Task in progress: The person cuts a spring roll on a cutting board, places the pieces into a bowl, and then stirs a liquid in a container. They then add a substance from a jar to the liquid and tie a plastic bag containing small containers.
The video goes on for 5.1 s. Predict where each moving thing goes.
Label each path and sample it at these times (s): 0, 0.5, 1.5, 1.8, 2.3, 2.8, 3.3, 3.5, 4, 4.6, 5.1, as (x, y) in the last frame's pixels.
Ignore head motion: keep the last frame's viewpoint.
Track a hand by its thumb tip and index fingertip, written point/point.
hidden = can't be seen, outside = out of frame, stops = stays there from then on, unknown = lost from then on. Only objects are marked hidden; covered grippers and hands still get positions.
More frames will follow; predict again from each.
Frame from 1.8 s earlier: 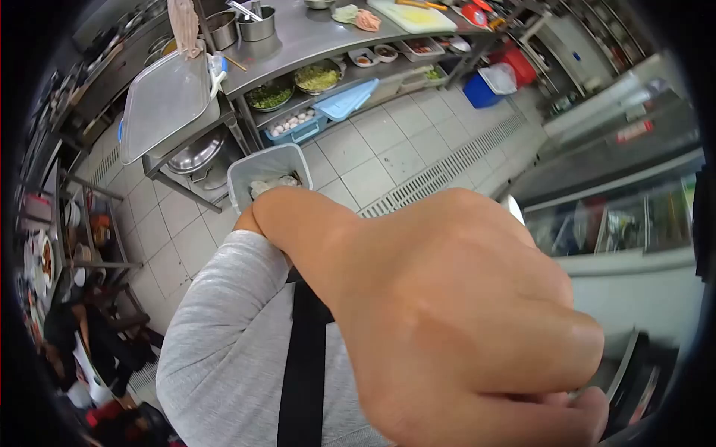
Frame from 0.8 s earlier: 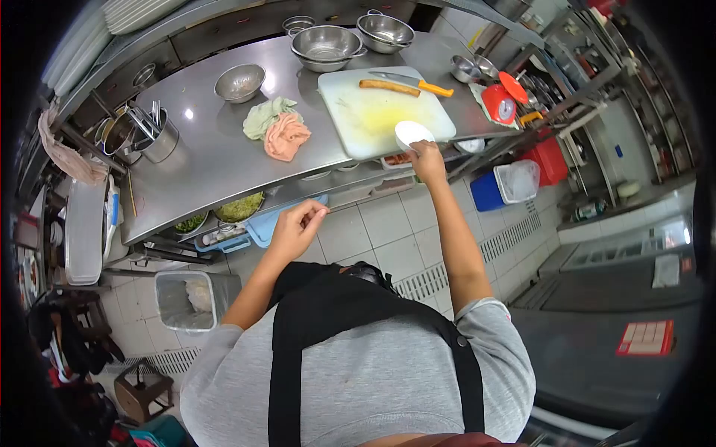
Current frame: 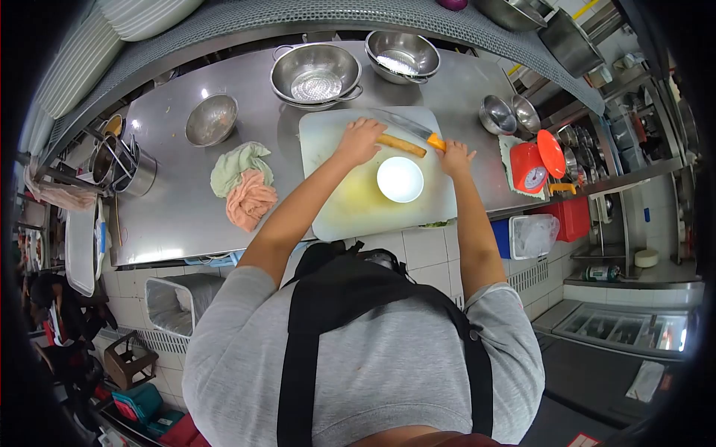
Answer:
knife with orange handle: (416, 131) (470, 160) (424, 175) (423, 175) (422, 183) (421, 184) (412, 178) (420, 184) (417, 187) (415, 188) (395, 171)
fried spring roll: (393, 142) (393, 143) (397, 140) (410, 153) (406, 156) (406, 157) (405, 155) stops
left hand: (381, 140)/(382, 127) (380, 142)/(380, 128) (384, 145)/(387, 127) (399, 163)/(399, 152) (397, 166)/(396, 157) (397, 166)/(396, 158) (395, 161)/(392, 152) (390, 162)/(387, 154) (390, 165)/(391, 158) (386, 165)/(384, 158) (387, 167)/(385, 162)
right hand: (439, 151)/(448, 143) (474, 185)/(474, 188) (434, 203)/(424, 211) (438, 205)/(433, 206) (436, 209)/(436, 208) (436, 207)/(438, 210) (426, 200)/(429, 204) (435, 208)/(439, 212) (432, 211)/(438, 212) (430, 213)/(435, 216) (409, 192)/(414, 194)

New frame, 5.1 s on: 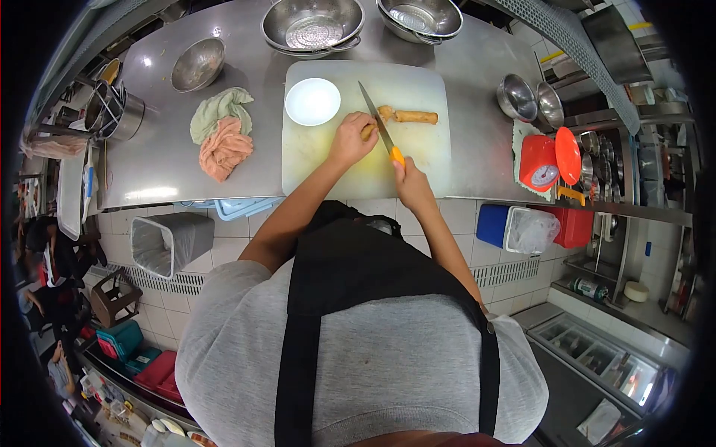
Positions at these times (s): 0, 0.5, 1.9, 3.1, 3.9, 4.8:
knife with orange handle: (385, 134) (401, 165) (372, 149) (418, 161) (437, 151) (441, 167)
fried spring roll: (393, 116) (393, 116) (392, 117) (392, 117) (412, 118) (425, 119)
left hand: (375, 129)/(372, 123) (369, 131)/(365, 125) (360, 139)/(357, 137) (382, 137)/(373, 116) (337, 104)/(337, 91) (419, 126)/(421, 115)
right hand: (395, 161)/(402, 164) (413, 198)/(418, 201) (384, 180)/(390, 181) (426, 196)/(422, 202) (443, 189)/(434, 194) (444, 196)/(442, 202)

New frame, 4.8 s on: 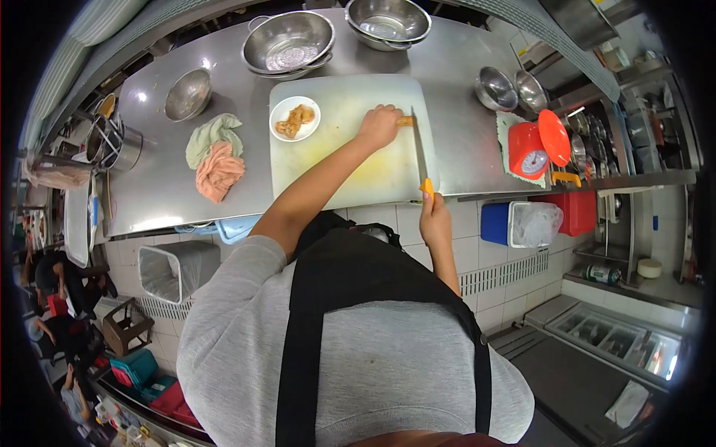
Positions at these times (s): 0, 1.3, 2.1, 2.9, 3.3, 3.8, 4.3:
knife with orange handle: (423, 165) (416, 166) (413, 162) (409, 179) (404, 172) (400, 163) (390, 160)
fried spring roll: (402, 121) (396, 128) (393, 130) stops
left hand: (398, 130)/(399, 119) (392, 131)/(389, 128) (388, 132)/(384, 130) (384, 131)/(381, 129) (379, 137)/(377, 134) (375, 137)/(373, 134) (372, 138)/(369, 137)
right hand: (429, 192)/(429, 199) (425, 196)/(430, 202) (420, 192)/(426, 199) (420, 204)/(422, 209) (415, 200)/(419, 206) (412, 192)/(417, 199) (401, 187)/(409, 194)

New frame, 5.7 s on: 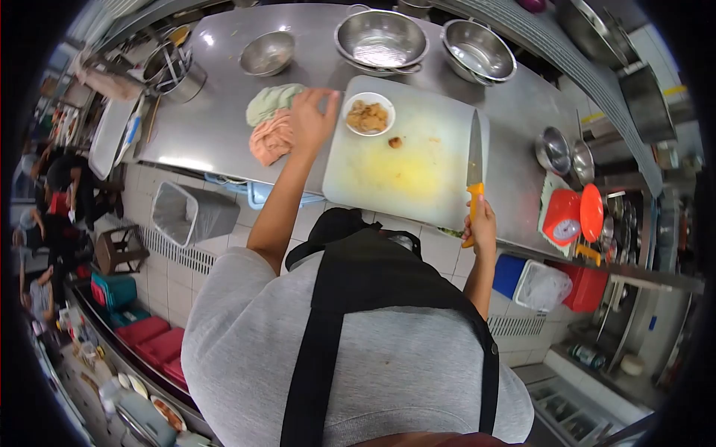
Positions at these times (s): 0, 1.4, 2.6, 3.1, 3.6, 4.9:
small white bowl: (368, 114) (368, 114) (306, 121) (301, 126) stops
knife with orange handle: (474, 177) (490, 210) (481, 203) (494, 230) (513, 249) (490, 235)
pink cloth: (272, 137) (272, 137) (272, 137) (434, 112) (477, 219) (493, 208)
left hand: (339, 101)/(332, 93) (409, 161)/(413, 147) (328, 138)/(314, 98) (436, 121)/(445, 114) (477, 216)/(482, 225) (483, 215)/(496, 215)
right hand: (480, 195)/(468, 206) (496, 228)/(476, 234) (485, 221)/(468, 227) (494, 249)/(477, 250) (510, 267)/(494, 264) (495, 247)/(476, 248)

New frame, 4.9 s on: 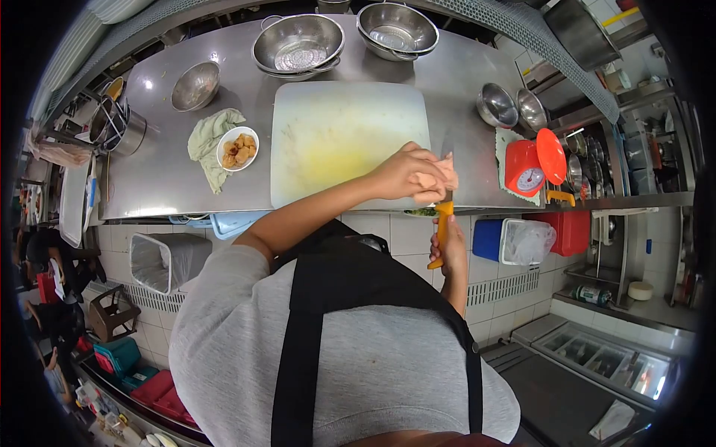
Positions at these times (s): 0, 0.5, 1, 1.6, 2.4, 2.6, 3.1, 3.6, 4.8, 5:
small white bowl: (237, 149) (237, 149) (237, 149) (237, 149) (218, 196) (186, 273) (152, 363) (109, 373) (102, 417) (111, 434)
knife with orange handle: (445, 205) (442, 203) (488, 224) (404, 122) (380, 148) (380, 148) hidden hidden hidden hidden
fried spring roll: (238, 151) (238, 151) (238, 151) (238, 151) (221, 199) (189, 275) (153, 364) (110, 373) (102, 417) (111, 434)
pink cloth: (439, 177) (451, 187) (401, 127) (356, 128) (344, 137) (344, 137) hidden hidden hidden hidden
left hand: (429, 186)/(442, 183) (437, 185)/(443, 187) (403, 130)/(402, 125) (356, 147)/(349, 103) (232, 213)/(192, 179) (204, 285)/(167, 262) (161, 368)/(142, 366) (113, 371)/(105, 378) (113, 410)/(124, 418) (114, 413)/(125, 421)
right hand: (453, 215)/(435, 221) (442, 233)/(459, 219) (478, 252)/(491, 249) (408, 154)/(423, 140) (266, 223)/(266, 194) (204, 267)/(205, 255) (149, 358)/(154, 354) (107, 368)/(109, 363) (99, 411)/(100, 408) (108, 429)/(109, 428)

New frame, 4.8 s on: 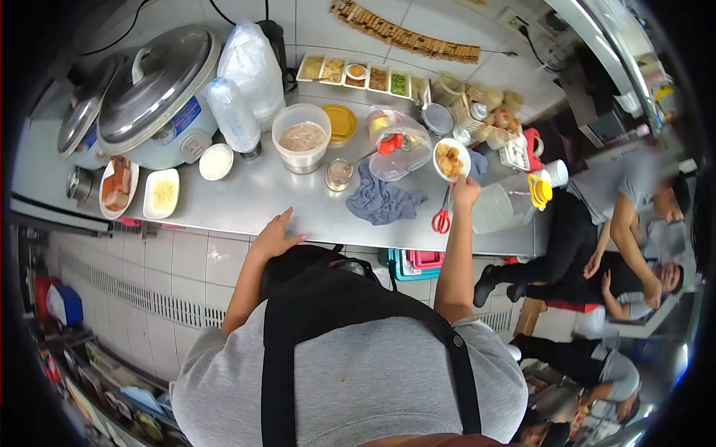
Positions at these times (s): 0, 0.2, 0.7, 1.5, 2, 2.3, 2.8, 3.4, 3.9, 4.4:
small white bowl: (451, 160) (439, 104) (380, 72) stops
fried spring roll: (450, 161) (438, 104) (380, 73) stops
metal spoon: (361, 160) (361, 160) (361, 160) (361, 160) (361, 160) (360, 158) (351, 164) (365, 172) (348, 169) (353, 164)
left hand: (305, 239)/(289, 208) (304, 229)/(284, 201) (276, 243)/(253, 225) (384, 221)/(397, 200) (367, 226)/(352, 215) (343, 193)/(319, 163) (346, 190)/(333, 158) (353, 186)/(333, 164) (352, 191)/(341, 161) (353, 192)/(343, 165)
right hand: (461, 174)/(455, 182) (451, 116)/(444, 123) (387, 82)/(389, 89) (410, 204)/(417, 197) (392, 195)/(396, 194) (355, 155)/(357, 149) (353, 164)/(354, 163) (371, 172)/(370, 174) (344, 170)/(346, 167) (349, 160)/(352, 161)

